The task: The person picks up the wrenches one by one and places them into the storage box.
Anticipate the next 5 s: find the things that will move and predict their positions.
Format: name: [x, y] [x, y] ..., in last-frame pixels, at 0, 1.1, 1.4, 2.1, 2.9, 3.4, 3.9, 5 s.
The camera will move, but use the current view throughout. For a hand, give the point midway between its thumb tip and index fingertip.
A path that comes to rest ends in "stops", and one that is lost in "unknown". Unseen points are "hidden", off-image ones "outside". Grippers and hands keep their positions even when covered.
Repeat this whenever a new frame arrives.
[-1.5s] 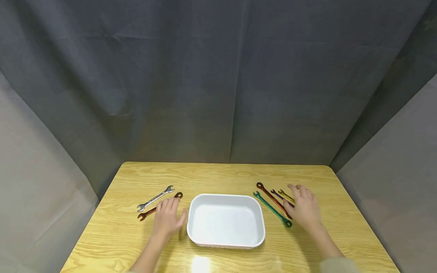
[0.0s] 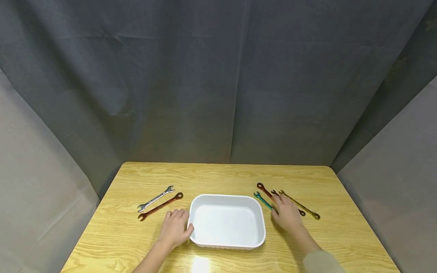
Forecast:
green combination wrench: [272, 209] [272, 209] [272, 209] [272, 209] [272, 210] [273, 209] [273, 207] [273, 200]

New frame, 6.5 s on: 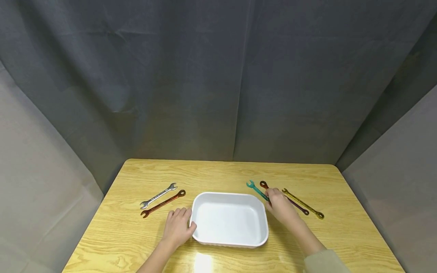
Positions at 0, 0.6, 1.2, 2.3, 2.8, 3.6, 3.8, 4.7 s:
green combination wrench: [267, 199] [260, 203] [254, 207] [244, 212] [240, 214] [235, 222] [234, 224] [234, 231]
right hand: [271, 198] [264, 202] [259, 206] [250, 210] [245, 213] [241, 221] [240, 224] [239, 231]

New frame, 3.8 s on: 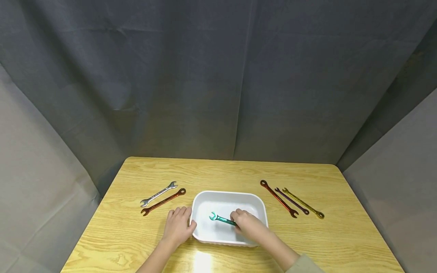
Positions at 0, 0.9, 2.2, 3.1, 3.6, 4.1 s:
green combination wrench: [234, 223] [234, 230] [233, 235] stops
right hand: [240, 223] [239, 230] stops

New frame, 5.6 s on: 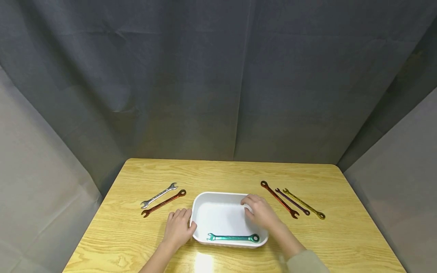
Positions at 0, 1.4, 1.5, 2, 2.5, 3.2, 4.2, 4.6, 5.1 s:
right hand: [248, 205] [269, 195] [270, 195] [275, 195] [277, 195] [278, 194] stops

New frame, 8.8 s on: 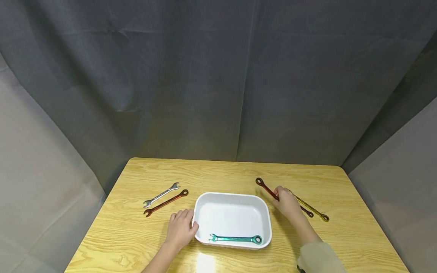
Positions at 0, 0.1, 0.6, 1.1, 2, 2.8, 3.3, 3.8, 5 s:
dark red combination wrench: [278, 199] [277, 198] [276, 197] [272, 197] [266, 199] [257, 203] [253, 205] [249, 207] [243, 213]
right hand: [280, 196] [280, 196] [278, 194] [275, 195] [268, 197] [261, 201] [257, 203] [253, 205] [247, 211]

